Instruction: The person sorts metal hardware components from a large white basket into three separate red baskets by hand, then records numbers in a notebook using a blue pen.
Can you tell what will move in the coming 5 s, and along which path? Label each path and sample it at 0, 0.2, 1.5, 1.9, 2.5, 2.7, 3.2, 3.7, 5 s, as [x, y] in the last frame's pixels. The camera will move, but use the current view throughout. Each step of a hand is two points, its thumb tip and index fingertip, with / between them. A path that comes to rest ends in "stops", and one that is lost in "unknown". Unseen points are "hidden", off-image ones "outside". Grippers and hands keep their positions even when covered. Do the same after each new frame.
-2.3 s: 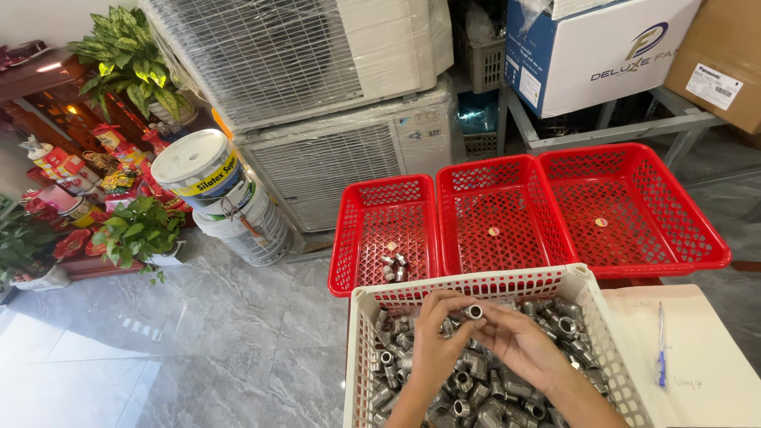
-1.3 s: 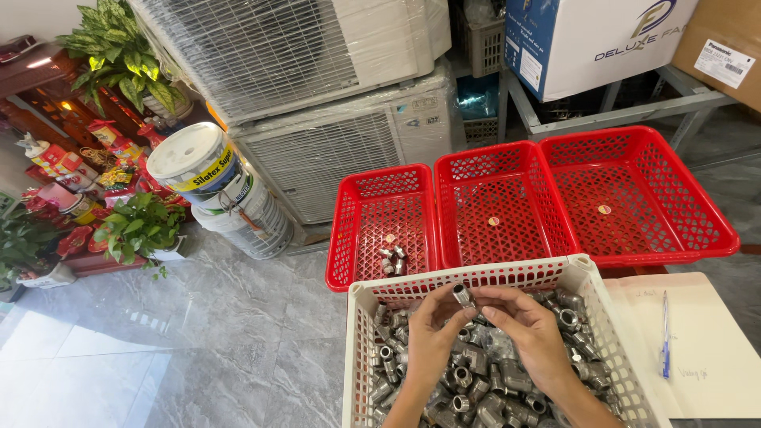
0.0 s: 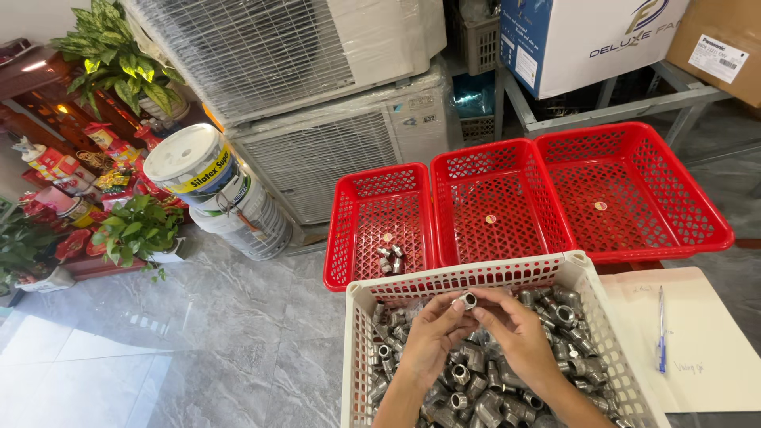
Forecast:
small steel elbow fitting: [466, 302] [416, 265] hidden hidden hidden hidden hidden hidden hidden
blue ballpoint pen: [661, 331] [661, 331] [678, 330] [735, 302] [736, 311] [733, 311] [733, 310] [733, 312] [754, 310]
left hand: [463, 306]/[466, 299] [427, 266]/[419, 265] unknown
right hand: [480, 315]/[471, 294] [474, 322]/[466, 301] [682, 317]/[681, 303] [729, 298]/[707, 280] [684, 285]/[683, 284] stops

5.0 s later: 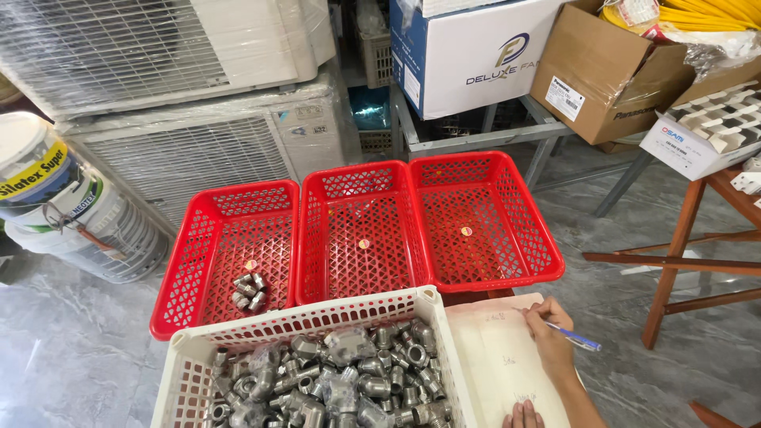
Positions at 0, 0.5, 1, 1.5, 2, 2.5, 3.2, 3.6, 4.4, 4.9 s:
blue ballpoint pen: [568, 334] [515, 350] [502, 358] stops
steel elbow fitting: hidden hidden hidden hidden [290, 366] [290, 325] [286, 324] [284, 322] [301, 325] [305, 324]
right hand: [518, 311]/[516, 309] [530, 346]/[503, 322] [484, 333]/[464, 306] outside/[322, 405] [305, 382]/[300, 351] [309, 342]/[313, 306] [317, 333]/[309, 310] [307, 344]/[302, 312] [318, 326]/[312, 307] [332, 330]/[330, 311]

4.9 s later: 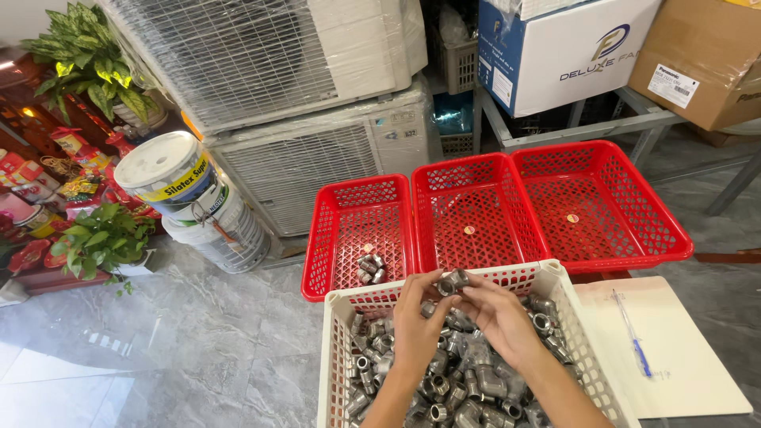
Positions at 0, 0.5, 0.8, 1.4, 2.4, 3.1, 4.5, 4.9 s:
steel elbow fitting: [453, 283] [458, 282] [462, 282] [577, 216] [555, 253] stops
left hand: [457, 298]/[445, 276] [454, 302]/[451, 289] [458, 301]/[448, 290] [462, 313]/[458, 309] [449, 321]/[444, 319] [460, 304]/[454, 277] [442, 286]/[449, 288] [444, 287]/[459, 287]
right hand: [469, 294]/[463, 279] [459, 298]/[458, 273] [455, 297]/[462, 275] [569, 219]/[585, 215] [502, 359]/[496, 341] [468, 304]/[461, 273] [470, 305]/[459, 288] [475, 300]/[463, 285]

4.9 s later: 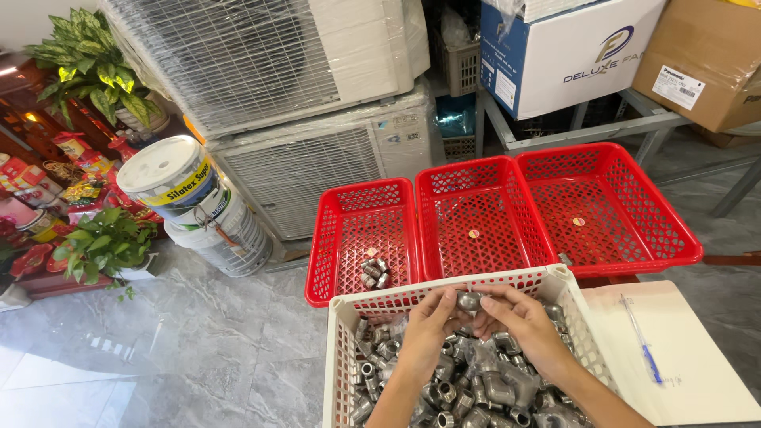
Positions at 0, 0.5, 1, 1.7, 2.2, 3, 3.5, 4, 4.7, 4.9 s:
steel elbow fitting: [467, 302] [476, 306] [471, 308] [477, 309] [482, 296] [560, 236] [584, 247] [604, 253] stops
left hand: [455, 294]/[469, 293] [467, 298]/[486, 318] [465, 299]/[487, 315] [470, 299]/[492, 322] [489, 320]/[481, 297] [482, 324]/[478, 298] [458, 320]/[457, 308] [451, 316]/[448, 307] [471, 310]/[463, 283] [469, 309]/[461, 281]
right hand: [486, 307]/[473, 292] [492, 303]/[482, 294] [483, 322]/[473, 296] [489, 314]/[483, 302] [491, 314]/[490, 293] [560, 249]/[566, 230] [576, 240]/[585, 235] [498, 421]/[495, 381] [485, 291]/[472, 276] [483, 294]/[472, 286]

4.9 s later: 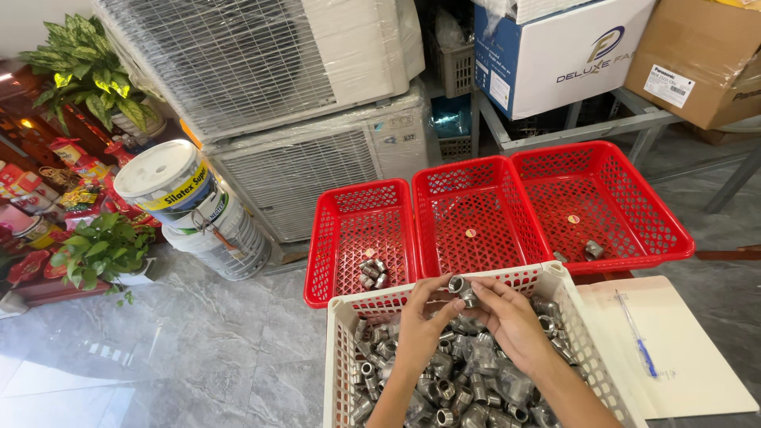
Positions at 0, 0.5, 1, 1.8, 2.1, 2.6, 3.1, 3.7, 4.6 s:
steel elbow fitting: [463, 290] [462, 298] [453, 293] [465, 302] [468, 307] [463, 305] [467, 302] [468, 290] hidden
left hand: [464, 304]/[457, 278] [467, 310]/[459, 288] [452, 299]/[447, 289] [473, 316]/[465, 291] [472, 316]/[469, 292] [463, 321]/[461, 290] [459, 318]/[462, 294] [475, 310]/[461, 287] [452, 305]/[449, 299]
right hand: [479, 290]/[468, 282] [480, 286]/[464, 289] [464, 307]/[459, 281] [479, 298]/[468, 286] [481, 299]/[463, 293] [467, 324]/[460, 293] [462, 316]/[464, 289] [474, 299]/[476, 280] [555, 233]/[556, 222]

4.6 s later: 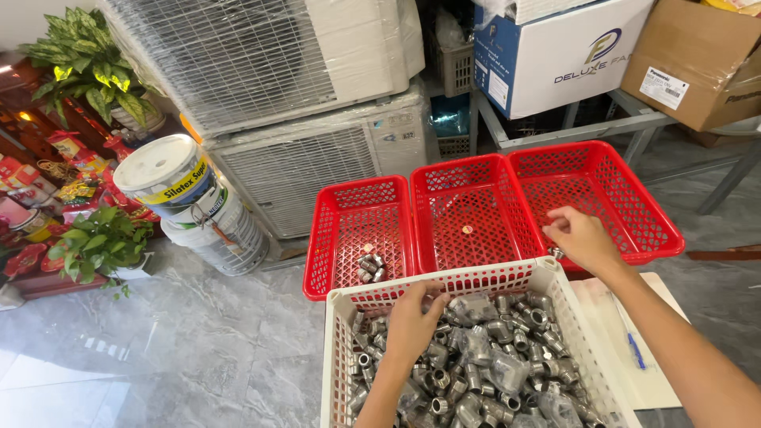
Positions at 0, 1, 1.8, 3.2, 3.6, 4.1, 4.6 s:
steel elbow fitting: hidden [476, 282] [451, 286] [458, 287] [465, 283] [460, 288] [470, 273]
left hand: [447, 298]/[445, 292] [462, 303]/[458, 285] [448, 289]/[444, 273] [451, 288]/[451, 276] [473, 304]/[461, 283] [468, 304]/[453, 296] [476, 308]/[464, 288]
right hand: [549, 230]/[551, 219] [481, 301]/[471, 271] [462, 300]/[454, 273] [471, 290]/[458, 283] [473, 294]/[465, 260] [468, 297]/[460, 279] [472, 289]/[470, 266]

